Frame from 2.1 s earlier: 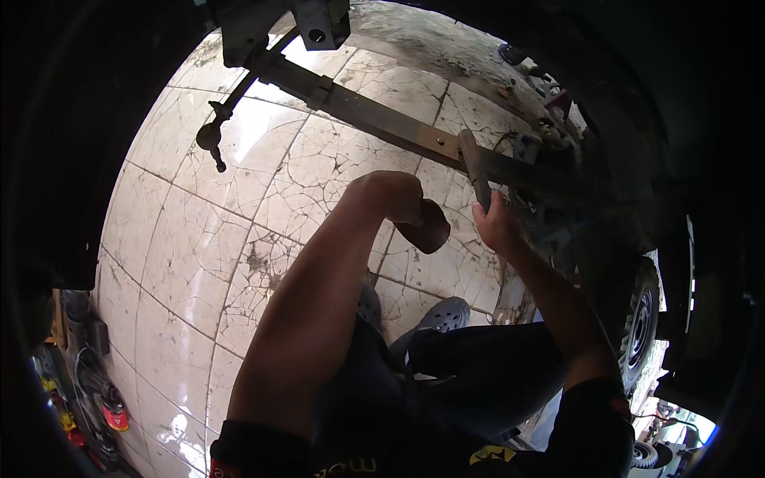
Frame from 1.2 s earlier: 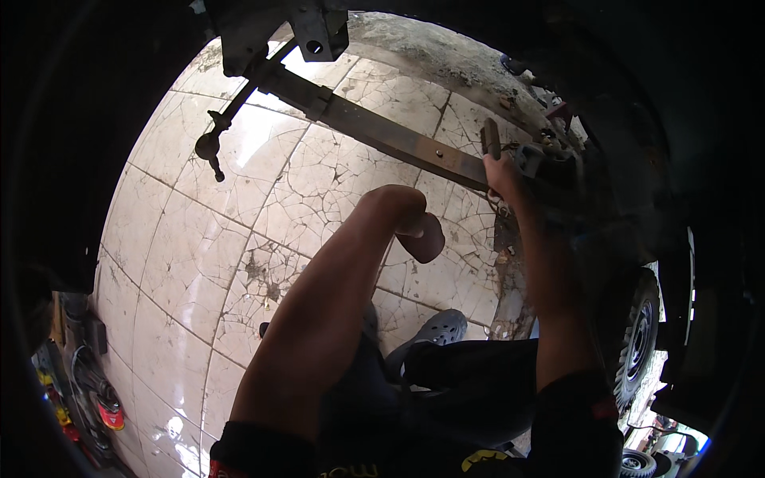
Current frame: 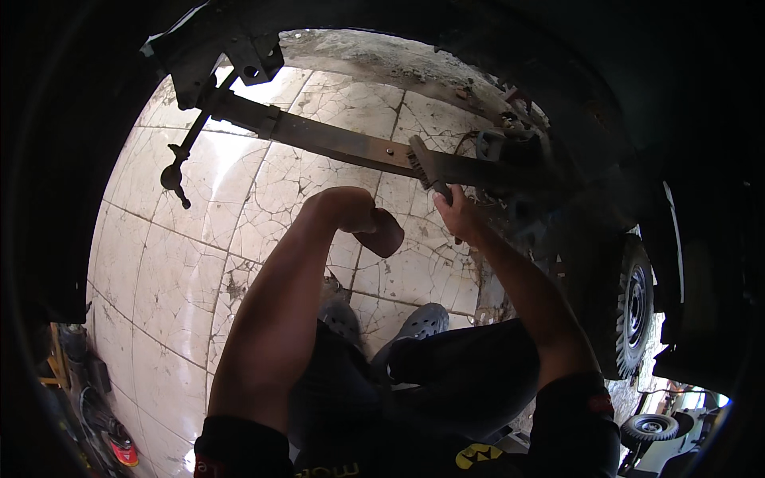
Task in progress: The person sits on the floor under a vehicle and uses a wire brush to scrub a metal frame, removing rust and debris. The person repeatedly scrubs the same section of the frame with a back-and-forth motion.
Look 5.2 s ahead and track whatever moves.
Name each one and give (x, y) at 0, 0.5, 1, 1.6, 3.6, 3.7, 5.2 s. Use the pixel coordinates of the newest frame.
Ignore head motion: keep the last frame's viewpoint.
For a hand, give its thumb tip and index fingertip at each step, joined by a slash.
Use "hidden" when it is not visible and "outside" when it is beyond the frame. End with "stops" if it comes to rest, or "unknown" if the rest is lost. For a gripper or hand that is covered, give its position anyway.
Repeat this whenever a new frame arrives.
wooden-handled wire brush: (430, 171) (488, 178) (491, 194) (493, 199) (441, 185) (427, 185) (453, 165)
left hand: (369, 230)/(359, 224) (365, 232)/(354, 227) (363, 235)/(354, 227) (361, 233)/(353, 225) (358, 235)/(349, 225) (357, 234)/(349, 225) (356, 240)/(345, 233)
right hand: (440, 195)/(451, 188) (487, 214)/(500, 185) (481, 231)/(496, 201) (486, 234)/(503, 204) (451, 216)/(466, 203) (434, 218)/(448, 202) (434, 199)/(450, 187)

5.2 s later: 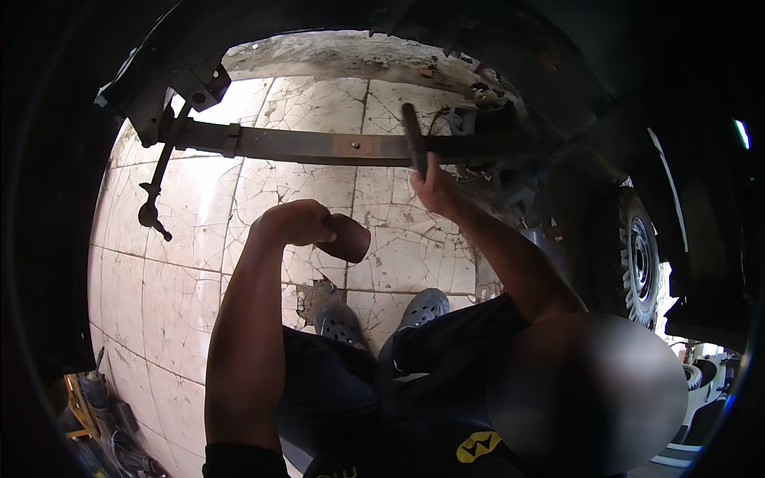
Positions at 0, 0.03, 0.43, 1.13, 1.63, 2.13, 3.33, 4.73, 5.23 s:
wooden-handled wire brush: (416, 142) (433, 141) (410, 142) (465, 132) (447, 133) (439, 132) (484, 146) (471, 155) (469, 159)
reddish-brown sandpaper sheet: (347, 239) (352, 237) (345, 236) (350, 233) (350, 231) (347, 230) (323, 141) (317, 139) (330, 138)
left hand: (329, 238)/(319, 233) (332, 237)/(321, 232) (332, 234)/(320, 230) (333, 233)/(324, 226) (330, 232)/(322, 227) (331, 230)/(322, 226) (315, 158)/(322, 143) (350, 162)/(322, 127) (362, 168)/(337, 131)
right hand: (403, 181)/(418, 166) (413, 175)/(428, 164) (424, 174)/(436, 159) (453, 163)/(470, 152) (436, 166)/(452, 151) (435, 166)/(450, 153) (497, 178)/(499, 158) (484, 185)/(484, 166) (482, 186)/(485, 170)

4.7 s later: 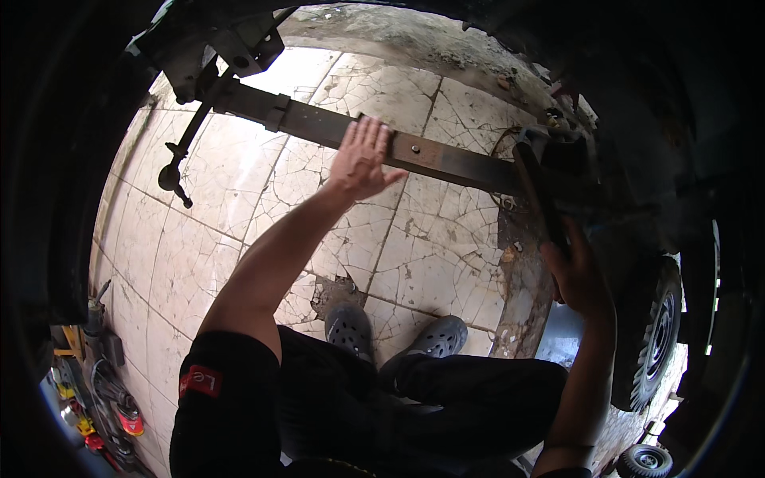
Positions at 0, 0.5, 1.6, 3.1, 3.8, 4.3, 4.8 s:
wooden-handled wire brush: (541, 204) (537, 206) (533, 209) (518, 213) (521, 205) (515, 209) (509, 208)
reddish-brown sandpaper sheet: (377, 134) (391, 137) hidden (348, 119) (331, 113) (319, 110) (322, 117)
left hand: (406, 169)/(385, 122) (418, 179)/(400, 131) (411, 171)/(386, 122) (387, 164)/(364, 110) (367, 160)/(341, 109) (358, 150)/(328, 97) (366, 154)/(338, 106)
right hand: (547, 245)/(551, 220) (543, 243)/(550, 222) (539, 247)/(545, 226) (531, 254)/(536, 229) (532, 244)/(541, 215) (526, 252)/(533, 217) (522, 254)/(528, 222)

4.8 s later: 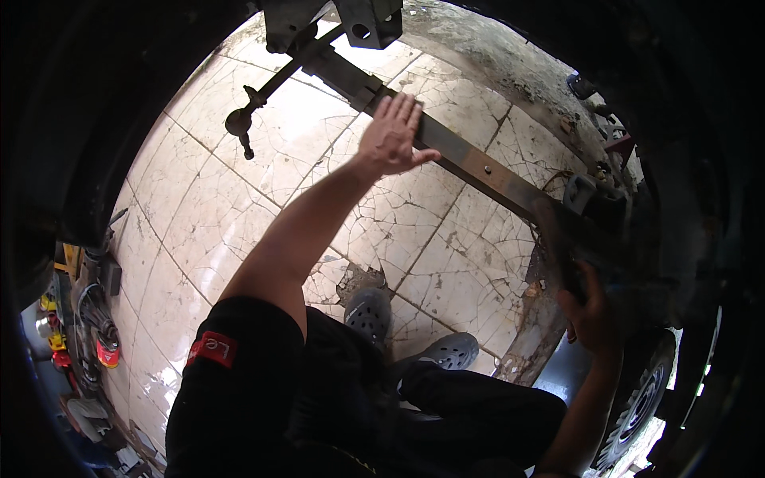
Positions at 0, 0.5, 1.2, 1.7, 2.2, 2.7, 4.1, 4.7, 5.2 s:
wooden-handled wire brush: (559, 250) (562, 250) (554, 249) (553, 248) (558, 249) (567, 235) stops
reddish-brown sandpaper sheet: (406, 112) (438, 130) (435, 128) (422, 121) (410, 114) (407, 112) (450, 143) (441, 131) (453, 143)
left hand: (440, 161)/(423, 106) (457, 169)/(444, 120) (443, 149)/(438, 121) (443, 153)/(436, 111) (437, 149)/(422, 101) (434, 141)/(419, 98) (458, 173)/(461, 144) (458, 181)/(457, 131) (457, 193)/(464, 143)
right hand: (561, 294)/(571, 267) (563, 291)/(573, 263) (558, 293)/(569, 262) (559, 296)/(569, 263) (562, 293)/(571, 264) (563, 266)/(575, 248) stops

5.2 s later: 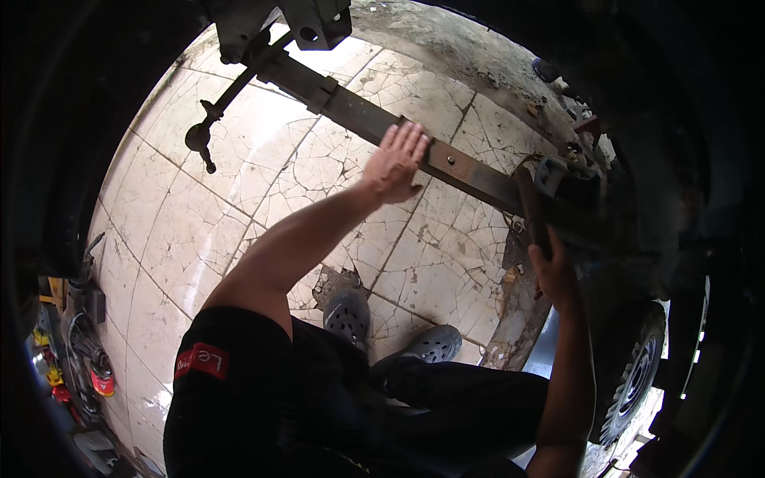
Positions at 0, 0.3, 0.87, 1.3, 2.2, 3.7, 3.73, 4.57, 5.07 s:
reddish-brown sandpaper sheet: (412, 136) (388, 120) (418, 143) (428, 154) (423, 145) (438, 153) (430, 146) (411, 134) (409, 133)
left hand: (421, 185)/(424, 135) (400, 165)/(403, 117) (417, 188)/(422, 140) (428, 205)/(437, 152) (426, 191)/(434, 141) (436, 195)/(443, 141) (433, 190)/(439, 136) (423, 185)/(426, 126) (417, 188)/(422, 126)

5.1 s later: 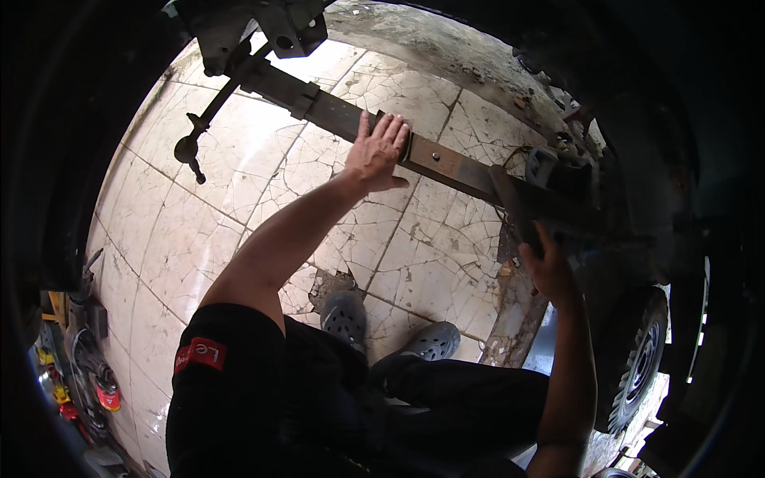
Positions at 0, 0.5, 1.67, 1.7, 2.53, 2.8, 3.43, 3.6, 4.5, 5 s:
reddish-brown sandpaper sheet: (396, 133) (409, 147) (383, 135) (391, 140) (384, 139) (358, 122) (388, 142) (351, 115) (375, 132) (400, 148)
left hand: (407, 187)/(409, 125) (413, 194)/(417, 134) (396, 175)/(391, 121) (399, 180)/(398, 127) (385, 183)/(386, 126) (366, 164)/(362, 109) (376, 180)/(386, 125) (356, 156)/(356, 102) (375, 175)/(379, 118) (388, 185)/(398, 129)

